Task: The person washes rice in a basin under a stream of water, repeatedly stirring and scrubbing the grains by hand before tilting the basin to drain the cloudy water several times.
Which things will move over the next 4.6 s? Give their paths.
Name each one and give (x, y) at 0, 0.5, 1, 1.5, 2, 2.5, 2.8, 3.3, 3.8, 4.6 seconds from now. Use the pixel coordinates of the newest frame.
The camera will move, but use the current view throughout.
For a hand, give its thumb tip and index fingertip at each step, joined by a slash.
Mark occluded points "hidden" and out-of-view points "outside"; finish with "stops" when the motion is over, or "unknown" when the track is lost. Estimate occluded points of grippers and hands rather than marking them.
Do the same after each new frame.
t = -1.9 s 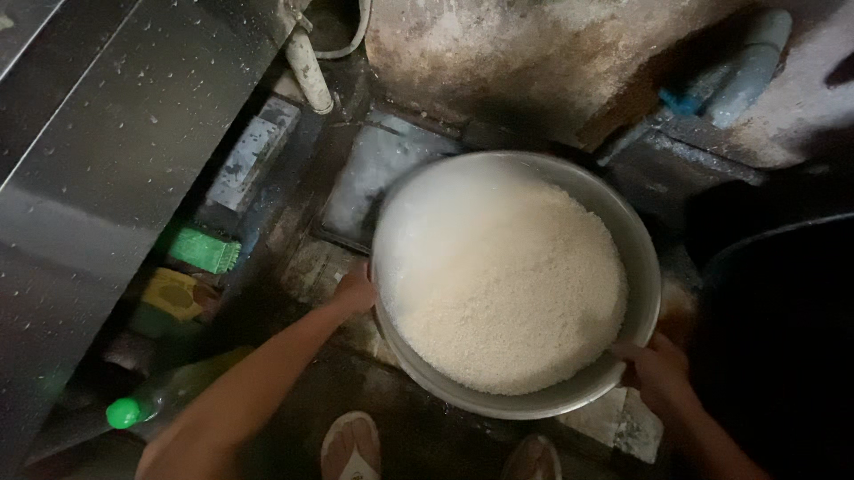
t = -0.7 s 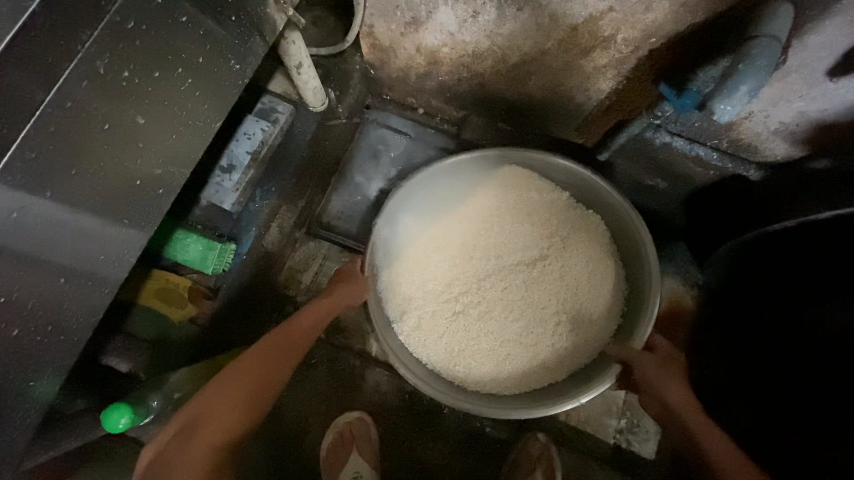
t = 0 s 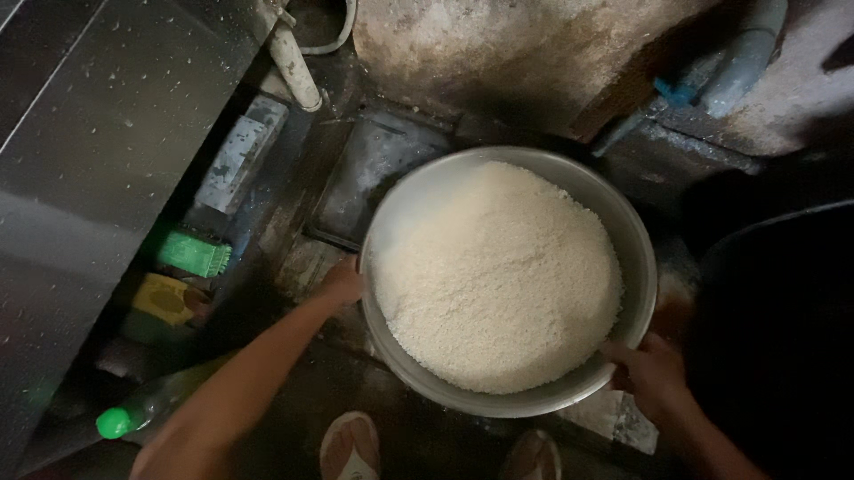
left hand: (367, 278)/(364, 271) (365, 278)/(365, 271) (370, 274)/(370, 278) (364, 278)/(364, 277) (368, 281)/(362, 278) (371, 279)/(362, 266) (364, 281)/(361, 268) (367, 281)/(357, 266) (367, 286)/(358, 271) (397, 315)/(391, 305)
right hand: (604, 352)/(611, 346) (604, 351)/(610, 346) (602, 352)/(608, 343) (602, 352)/(606, 345) (601, 352)/(609, 346) (604, 351)/(610, 346) (604, 352)/(609, 343) (601, 353)/(607, 343) (600, 352)/(608, 345) (638, 311)/(650, 314)

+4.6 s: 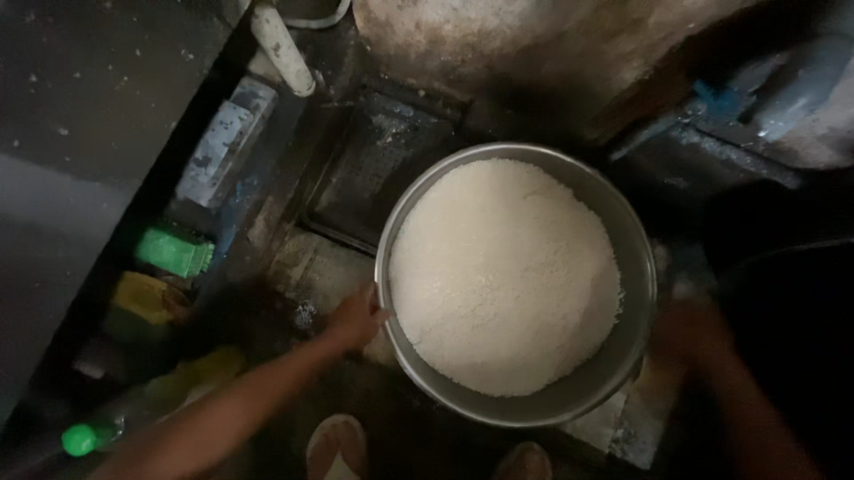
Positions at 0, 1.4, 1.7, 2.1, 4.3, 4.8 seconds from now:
round metal basin of rice: (515, 284) (521, 281) (515, 286) (531, 307) (538, 303) (535, 300)
left hand: (392, 317)/(386, 306) (402, 307)/(392, 290) (395, 304)/(384, 293) (410, 272)/(407, 266) (435, 415)/(444, 401) (542, 240)/(551, 251)
right hand: (649, 327)/(662, 330) (691, 146)/(681, 154) (645, 271)/(641, 273) (659, 348)/(659, 354) unknown

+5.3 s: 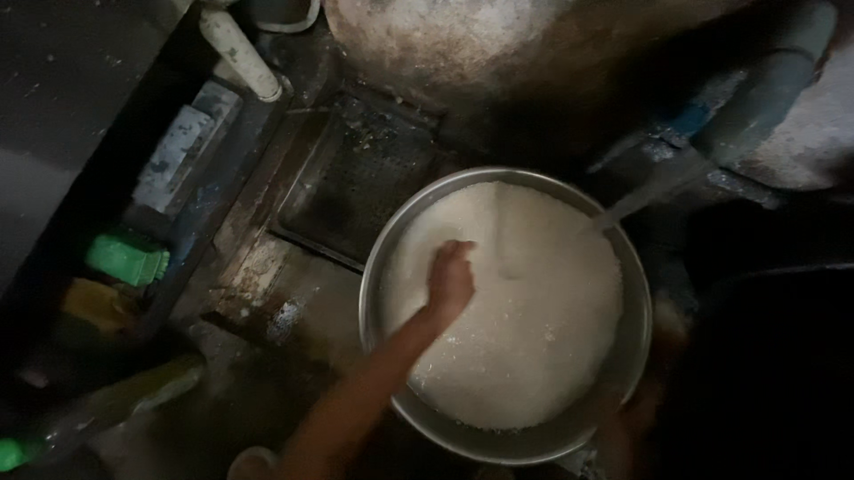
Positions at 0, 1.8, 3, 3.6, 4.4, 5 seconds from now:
left hand: (467, 272)/(472, 252) (419, 310)/(417, 318) (506, 246)/(479, 234) (485, 302)/(465, 305) (479, 296)/(467, 270) (463, 282)/(440, 271)
right hand: (616, 376)/(657, 354) (572, 330)/(566, 341) (540, 241)/(545, 244) (523, 299)/(524, 302) (455, 408)/(450, 393) (518, 325)/(513, 316)

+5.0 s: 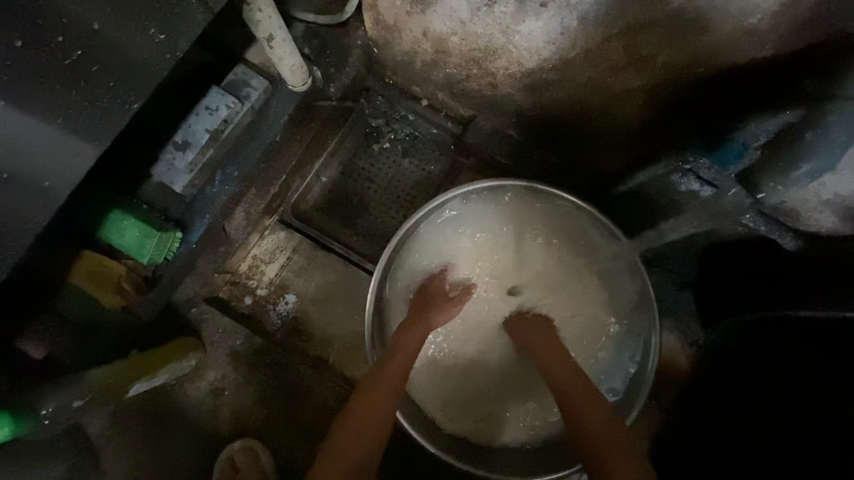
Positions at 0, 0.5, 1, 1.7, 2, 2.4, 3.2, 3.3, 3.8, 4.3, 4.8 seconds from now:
left hand: (473, 294)/(449, 280) (433, 318)/(421, 334) (456, 337)/(449, 357) (513, 293)/(501, 262) (478, 288)/(463, 269) (444, 308)/(439, 328) (490, 361)/(500, 370) (497, 359)/(505, 373) (533, 262)/(511, 272) (456, 348)/(453, 342) (458, 388)/(473, 356)
right hand: (520, 340)/(516, 332) (576, 347)/(572, 327) (542, 361)/(534, 367) (457, 361)/(449, 352) (493, 349)/(489, 338) (537, 339)/(543, 333) (548, 366)/(545, 373) (533, 364)/(530, 359) (515, 293)/(514, 299) (518, 336)/(527, 321) (528, 371)/(526, 352)

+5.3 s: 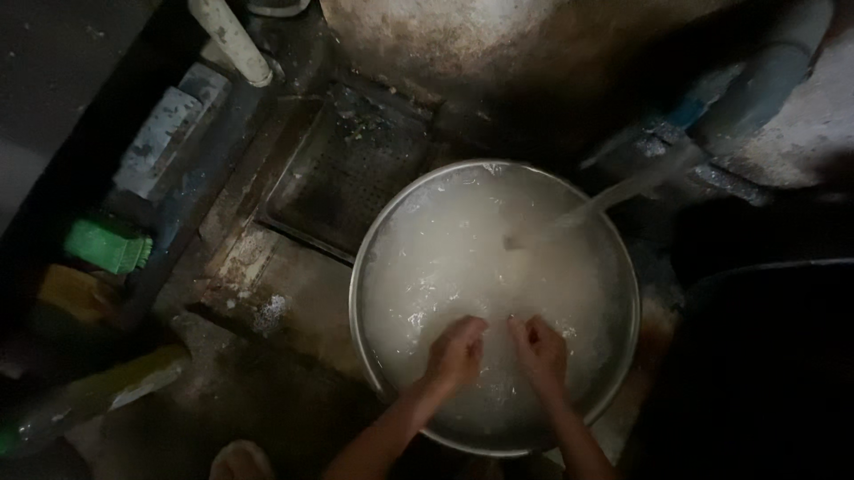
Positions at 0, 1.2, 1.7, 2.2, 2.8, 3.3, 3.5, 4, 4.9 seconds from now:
left hand: (479, 345)/(483, 335) (539, 245)/(535, 260) (544, 247)/(534, 259) (367, 270)/(357, 264) (366, 290)/(362, 297) (358, 298)/(356, 299) (352, 294)/(357, 301) (348, 309)/(349, 288) (347, 303)/(346, 292)
right hand: (514, 323)/(521, 339) (599, 193)/(596, 214) (710, 112)/(636, 125) (647, 167)/(624, 171) (614, 352)/(619, 357) (619, 367)/(623, 367) (615, 372)/(622, 372) (616, 377)/(620, 372) (621, 380)/(627, 375)

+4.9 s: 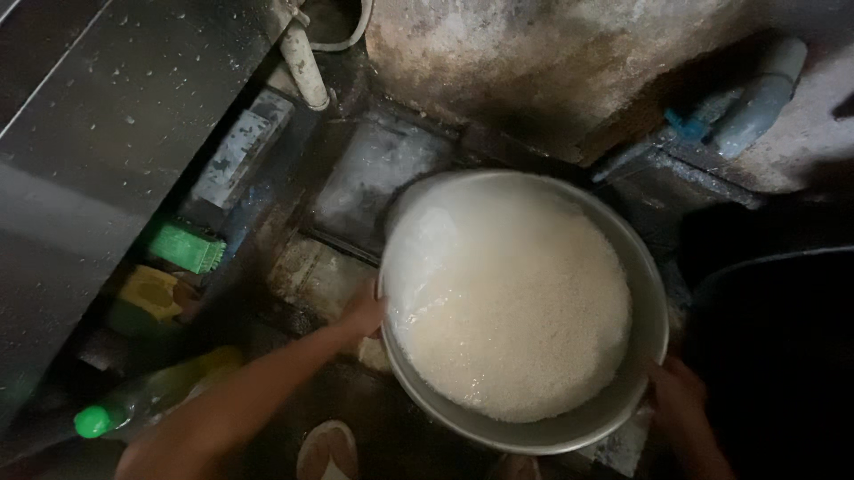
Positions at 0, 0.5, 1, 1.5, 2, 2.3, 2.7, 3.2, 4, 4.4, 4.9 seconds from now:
left hand: (388, 303)/(384, 294) (383, 301)/(378, 290) (382, 300)/(377, 292) (382, 301)/(378, 294) (382, 301)/(376, 293) (381, 298)/(374, 284) (379, 300)/(372, 285) (376, 297)/(373, 286) (379, 293)/(372, 281) (365, 297)/(370, 278) (366, 296)/(373, 283)

